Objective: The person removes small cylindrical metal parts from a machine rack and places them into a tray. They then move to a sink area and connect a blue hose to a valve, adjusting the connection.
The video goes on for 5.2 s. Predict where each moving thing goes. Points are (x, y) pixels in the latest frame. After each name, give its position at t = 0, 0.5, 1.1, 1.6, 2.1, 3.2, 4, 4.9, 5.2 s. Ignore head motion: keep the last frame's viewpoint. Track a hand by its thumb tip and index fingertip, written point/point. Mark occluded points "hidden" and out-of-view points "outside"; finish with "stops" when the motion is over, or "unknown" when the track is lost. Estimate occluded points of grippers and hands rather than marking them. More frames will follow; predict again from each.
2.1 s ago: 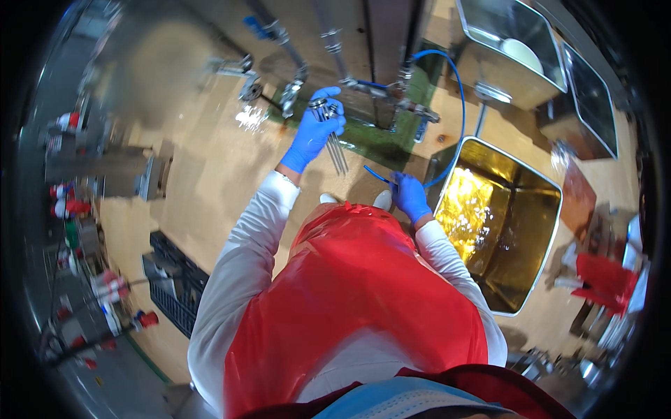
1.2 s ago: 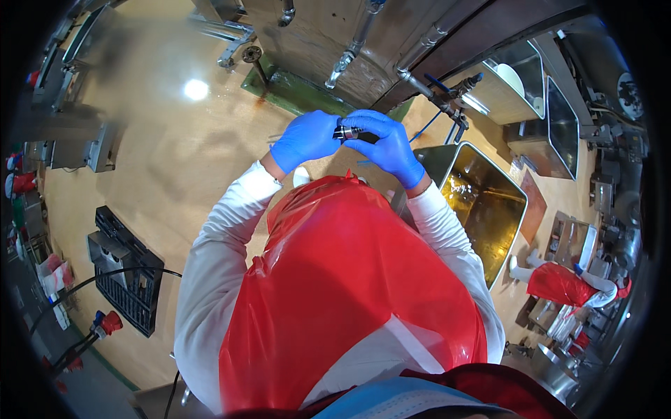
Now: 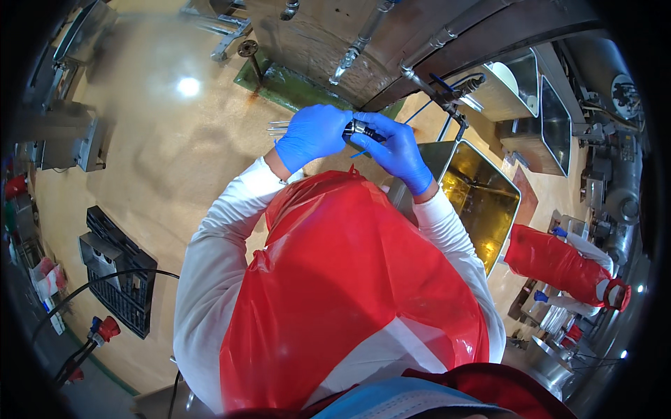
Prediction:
multi-needle metal injector part: (319, 129) (319, 129) (326, 126) (313, 130) (323, 131) (304, 130) (329, 126) (338, 133) (332, 130)
small cylindrical metal cap fitting: (362, 129) (363, 131) (367, 124) (359, 128) (371, 134) (349, 128) (368, 137) (377, 143) (374, 140)
thin blue hose: (419, 111) (432, 118) (445, 127) (430, 119) (414, 111) hidden (391, 112) stops
left hand: (345, 132)/(343, 125) (357, 138)/(359, 130) (350, 138)/(346, 129) (343, 137)/(343, 129) (351, 137)/(349, 131) (344, 137)/(345, 127) (347, 134)/(350, 128) (355, 143)/(360, 135) (351, 142)/(354, 134)
right hand: (355, 140)/(356, 121) (367, 136)/(366, 124) (365, 138)/(365, 111) (355, 140)/(355, 118) (364, 146)/(366, 122) (355, 141)/(353, 118) (362, 143)/(367, 125) (375, 146)/(379, 133) (366, 153)/(374, 129)

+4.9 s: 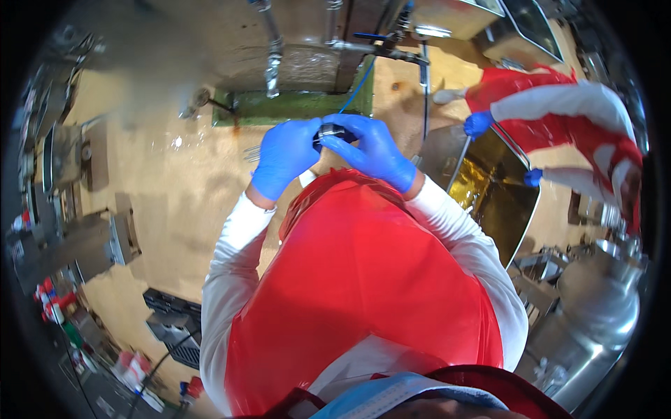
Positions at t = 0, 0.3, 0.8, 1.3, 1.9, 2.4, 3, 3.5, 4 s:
multi-needle metal injector part: (291, 145) (287, 144) (289, 140) (243, 167) (260, 187) (264, 216) (262, 202) (218, 194) (220, 183)
small cylindrical metal cap fitting: (333, 133) (330, 131) (325, 128) (313, 138) (309, 141) (309, 141) (292, 180) (279, 156) (291, 150)
left hand: (317, 142)/(318, 132) (313, 143)/(312, 134) (313, 134)/(310, 128) (258, 159)/(257, 159) (268, 183)/(265, 186) (268, 210)/(266, 213) (266, 193)/(264, 194) (232, 183)/(229, 176) (247, 176)/(242, 167)
right hand: (326, 141)/(325, 125) (326, 149)/(323, 122) (322, 144)/(318, 120) (330, 113)/(315, 102) (358, 196)/(359, 193) (306, 153)/(305, 142) (269, 181)/(261, 177) (231, 185)/(220, 167) (248, 185)/(241, 160)

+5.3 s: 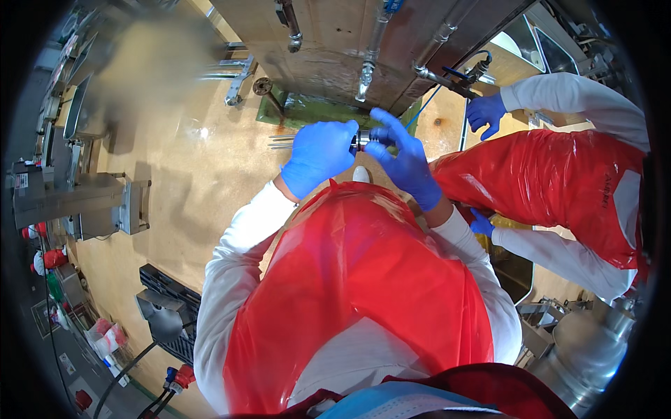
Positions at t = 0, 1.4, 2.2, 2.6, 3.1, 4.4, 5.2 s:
multi-needle metal injector part: (321, 140) (347, 145) (370, 161) (359, 152) (364, 100) (365, 95) (201, 114)
left hand: (348, 144)/(344, 137) (373, 157)/(366, 150) (388, 173)/(388, 172) (380, 152)/(371, 151) (370, 90)/(372, 71) (380, 78)/(378, 65) (236, 135)/(237, 135)
right hand: (363, 149)/(377, 109) (369, 153)/(386, 149) (386, 158)/(395, 152) (381, 138)/(387, 145) (356, 119)/(357, 110) (347, 100)/(348, 88) (329, 130)/(332, 123)

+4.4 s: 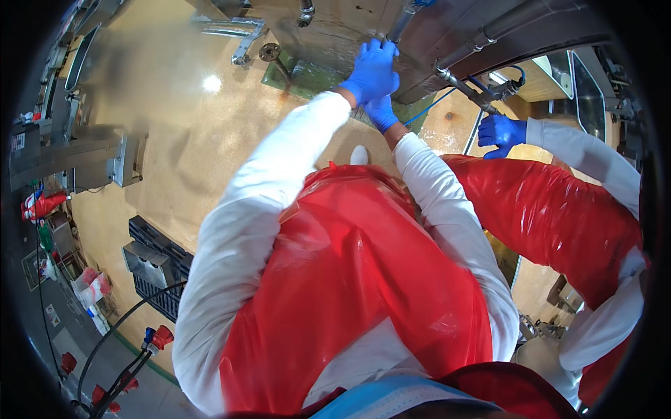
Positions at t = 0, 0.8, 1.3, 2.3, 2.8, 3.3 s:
multi-needle metal injector part: (377, 84) (202, 75) (154, 84) (80, 88) (91, 71) (76, 105)
multi-needle metal injector part: hidden hidden hidden (91, 87) (103, 77) (108, 143)
left hand: (397, 71)/(397, 56) (233, 103)/(234, 103) (139, 127)/(143, 128) (81, 112)/(85, 111) (86, 87)/(87, 84) (95, 137)/(100, 136)
right hand: (357, 83)/(360, 71) (334, 109)/(339, 101) (161, 82)/(159, 81) (82, 92)/(82, 90) (93, 69)/(93, 65) (77, 107)/(74, 106)

